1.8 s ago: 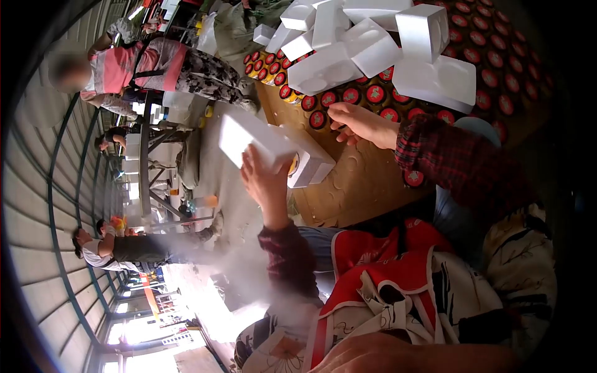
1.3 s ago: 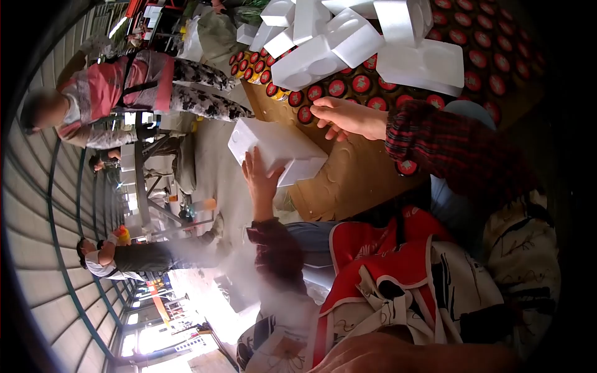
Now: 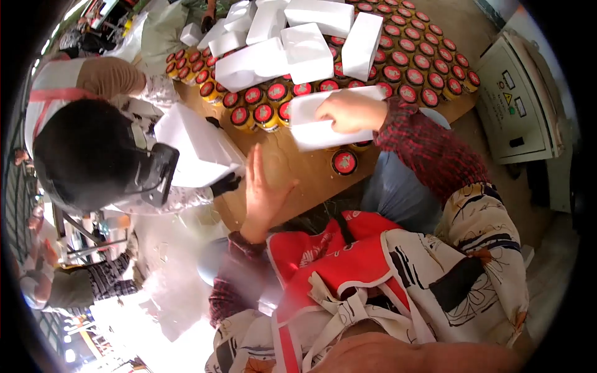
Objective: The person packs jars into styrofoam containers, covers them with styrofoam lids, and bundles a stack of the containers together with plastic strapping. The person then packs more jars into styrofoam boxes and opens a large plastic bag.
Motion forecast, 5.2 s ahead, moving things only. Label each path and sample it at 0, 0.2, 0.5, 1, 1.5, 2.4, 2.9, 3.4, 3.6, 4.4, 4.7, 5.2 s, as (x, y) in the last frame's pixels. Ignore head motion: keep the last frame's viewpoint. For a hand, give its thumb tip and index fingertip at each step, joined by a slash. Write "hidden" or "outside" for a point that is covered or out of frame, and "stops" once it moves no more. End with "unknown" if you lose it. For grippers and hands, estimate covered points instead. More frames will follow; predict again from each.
white styrofoam tray: (334, 118) (298, 137) (266, 174) (278, 173) (284, 171) (264, 180) (264, 180) (264, 180) (264, 180) (264, 180) (269, 190) (228, 175)
white styrofoam lid: (362, 45) (362, 45) (362, 45) (362, 45) (362, 45) (362, 45) (362, 45) (359, 49) (351, 41) (278, 169) (276, 168) (222, 162)
yellow jar with red lid: (344, 162) (344, 162) (337, 169) (309, 166) (293, 159) (290, 161) (289, 162) (289, 162) (289, 162) hidden hidden hidden
yellow jar with red lid: hidden hidden (326, 131) (326, 131) (326, 131) (275, 162) (265, 172) (262, 181) (263, 181) hidden hidden hidden
left hand: (295, 180)/(264, 147) (290, 183)/(276, 161) (263, 206)/(252, 193) (269, 203)/(268, 195) (279, 206)/(273, 189) (283, 178)/(244, 148) (278, 180)/(249, 164) (264, 176)/(243, 169) (241, 172)/(233, 170) (259, 186)/(244, 179) (259, 186)/(261, 191) (225, 172)/(224, 180)
right hand: (336, 123)/(327, 121) (307, 167)/(294, 165) (334, 169)/(327, 159) (318, 173)/(302, 154) (304, 164)/(284, 143) (274, 171)/(253, 155) (271, 161)/(250, 141) (341, 66)/(354, 40) (338, 57)/(349, 30) (291, 142)/(308, 131) (286, 137)/(295, 152) (246, 166)/(238, 175)

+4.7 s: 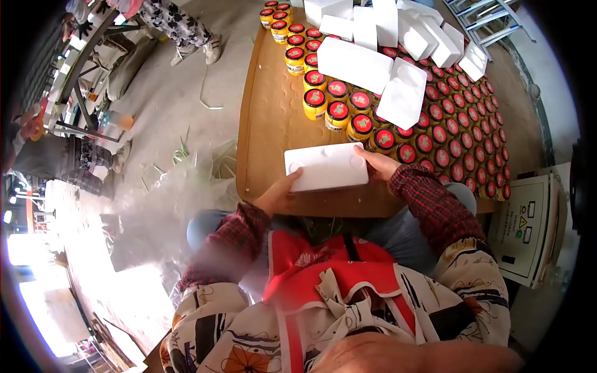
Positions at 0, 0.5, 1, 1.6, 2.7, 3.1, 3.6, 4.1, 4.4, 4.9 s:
white styrofoam tray: (326, 186) (292, 147) (279, 143) (274, 133) (276, 126) (276, 126) (276, 126) hidden hidden hidden
white styrofoam lid: (326, 166) (280, 128) (270, 121) (265, 112) (266, 111) (266, 111) (266, 111) hidden hidden hidden
white styrofoam tray: (402, 93) (402, 93) (404, 89) (419, 101) (335, 169) (336, 173) (334, 178) (339, 178) (340, 185) (340, 185)
yellow jar with red lid: (403, 184) (403, 184) (403, 184) (403, 184) (395, 183) (388, 171) (355, 177) stops
yellow jar with red lid: (382, 141) (382, 141) (382, 141) (382, 141) (382, 141) (382, 141) (382, 141) (398, 156) (398, 157) (357, 141)
left hand: (302, 172)/(295, 176) (278, 140)/(268, 145) (282, 141)/(286, 140) (254, 131)/(258, 129) (311, 192)/(315, 159) (309, 189)/(316, 160) (310, 190)/(322, 165) (328, 197)/(333, 165) (348, 206)/(363, 181) (346, 177)/(350, 165)
right hand: (358, 146)/(351, 163) (303, 147)/(289, 151) (382, 118)/(385, 99) (405, 119)/(417, 112) (397, 186)/(395, 175) (395, 181)/(392, 157) (360, 186)/(352, 171) (401, 159)/(404, 147) (402, 156)/(403, 146) (364, 155)/(360, 123)

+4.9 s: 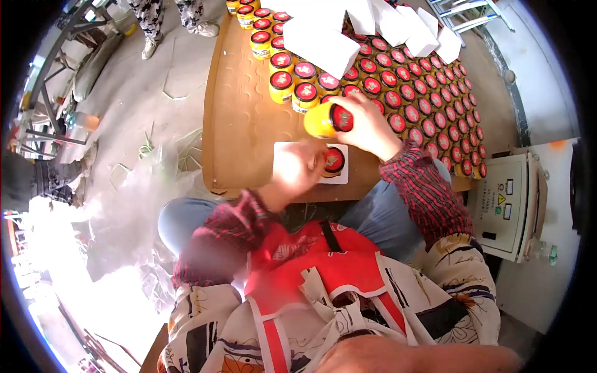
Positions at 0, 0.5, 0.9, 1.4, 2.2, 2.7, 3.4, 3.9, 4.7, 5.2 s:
white styrofoam tray: (312, 163) (312, 163) (312, 163) (312, 163) (312, 163) (312, 163) (311, 173) (310, 180) (259, 126) hidden
white styrofoam lid: (321, 47) (321, 47) (321, 44) (316, 48) (315, 151) (320, 154) (312, 160) (312, 159) (256, 108) (243, 106)
white styrofoam tray: hidden hidden hidden hidden (525, 33) (525, 33) (525, 33) (525, 33) (433, 56) (388, 126)
yellow jar with red lid: (329, 120) (296, 164) (295, 162) (299, 164) hidden hidden hidden hidden hidden hidden
left hand: (319, 159)/(322, 146) (290, 133)/(284, 128) (331, 195)/(343, 161) (307, 130)/(292, 116) (283, 138)/(275, 128) (292, 137)/(295, 144) (278, 167)/(278, 157) (283, 150)/(296, 156) (240, 124)/(246, 141) (247, 120)/(265, 131)
right hand: (337, 135)/(332, 101) (305, 144)/(298, 120) (348, 63)/(364, 41) (345, 75)/(351, 55) (344, 175)/(347, 151) (342, 183)/(343, 146) (332, 181)/(333, 153) (343, 152)/(332, 158) (369, 80)/(374, 64) (364, 142)/(360, 142)

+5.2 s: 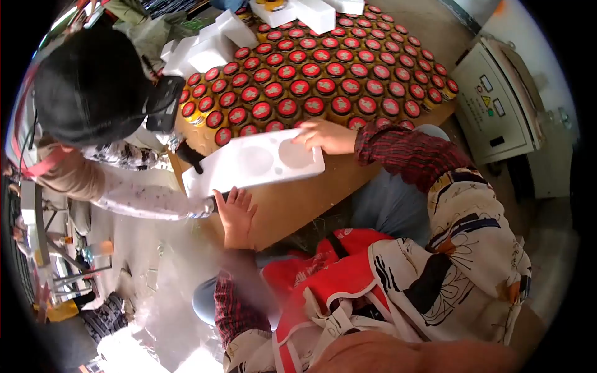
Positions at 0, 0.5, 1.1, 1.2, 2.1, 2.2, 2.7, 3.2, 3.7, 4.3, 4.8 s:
white styrofoam tray: (275, 157) (301, 187) (295, 189) (293, 188) (291, 194) stops
yellow jar with red lid: hidden hidden (350, 133) (342, 135) (305, 182) stops
yellow jar with red lid: (303, 132) (303, 132) (303, 132) (303, 132) (303, 132) (303, 132) (302, 131) (266, 181) (273, 204) (275, 203) (277, 201)
large clear plastic bag: (168, 351) (168, 351) (168, 351) (168, 351) (168, 351) (168, 351) (168, 351) (168, 351) (168, 351) (201, 346) (197, 348)
left hand: (213, 190)/(237, 187) (266, 196)/(260, 191) (267, 199)/(264, 198) (267, 199)/(263, 197) (271, 200)/(261, 196) (270, 199)/(251, 191) (266, 193)/(248, 192) (247, 191)/(263, 198) (230, 195)/(210, 187) (181, 365)/(186, 366) (192, 351)/(188, 356)
right hand: (316, 146)/(313, 149) (323, 141)/(313, 140) (347, 130)/(342, 118) (340, 131)/(332, 119) (311, 194)/(296, 176) (304, 182)/(293, 164) (300, 141)/(294, 119) (274, 191)/(255, 170) (281, 217)/(255, 198) (271, 198)/(249, 180) (269, 197)/(247, 181)

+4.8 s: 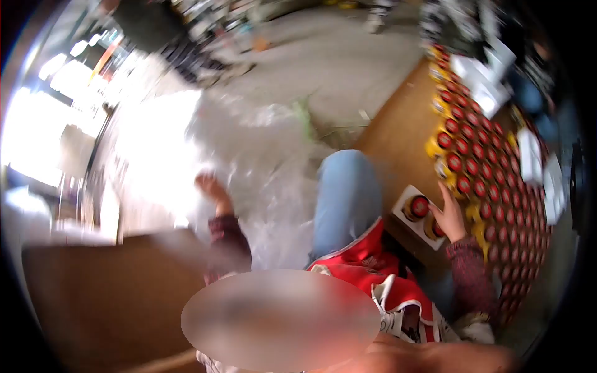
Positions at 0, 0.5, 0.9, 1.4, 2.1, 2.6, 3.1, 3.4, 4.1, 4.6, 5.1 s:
strapped bundle of styrofoam containers: hidden hidden hidden hidden hidden hidden hidden hidden (227, 81) (308, 12) (336, 29)
large clear plastic bag: (229, 173) (250, 157) (260, 149) (268, 150) (277, 148) (275, 148) (275, 151) (270, 147) (283, 180) stops
left hand: (215, 167)/(205, 163) (310, 154)/(304, 145) (318, 155)/(313, 147) (329, 155)/(325, 148) (339, 158)/(336, 152) (338, 163)/(336, 158) (335, 177)/(332, 172) (322, 200)/(319, 193) (256, 20)/(266, 12) unknown
right hand: (431, 204)/(439, 181) (455, 218)/(468, 194) (459, 221)/(472, 200) (460, 220)/(472, 201) (459, 222)/(472, 200) (455, 222)/(467, 201) (458, 226)/(470, 203) (459, 231)/(473, 203) (462, 240)/(476, 213) (473, 230)/(485, 206) (481, 215)/(502, 194)

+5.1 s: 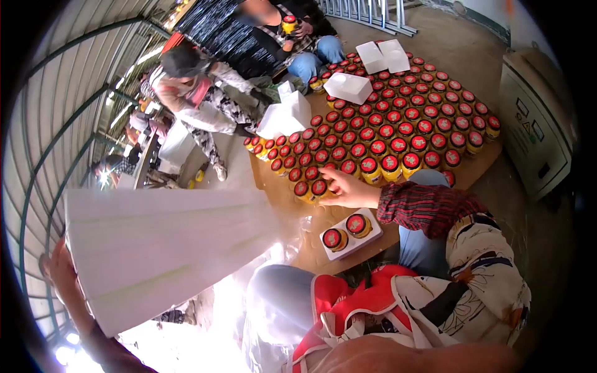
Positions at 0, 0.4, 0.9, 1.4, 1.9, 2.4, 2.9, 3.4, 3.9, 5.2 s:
strapped bundle of styrofoam containers: (168, 252) (165, 204) (278, 177) (288, 201) (288, 214) (283, 206) (275, 205) (287, 205) (251, 172) (314, 156)
large clear plastic bag: (238, 322) (238, 322) (238, 322) (238, 322) (238, 322) (219, 334) (224, 331) (216, 338) (216, 338) (234, 320)
left hand: (63, 247)/(63, 242) (120, 157)/(131, 145) (172, 209)/(156, 192) (270, 265)/(254, 258) (274, 275)/(265, 269) (254, 292)/(256, 295) (255, 300)/(254, 301) (216, 278)/(227, 269) (176, 264)/(182, 252) (233, 273)/(234, 267)
right hand: (323, 203)/(321, 169) (197, 250)/(159, 196) (329, 87)/(324, 79) (340, 157)/(311, 125) (338, 220)/(304, 191) (333, 215)/(301, 198) (305, 201)/(277, 177) (370, 116)/(379, 110) (376, 59)/(385, 48) (312, 181)/(302, 174)

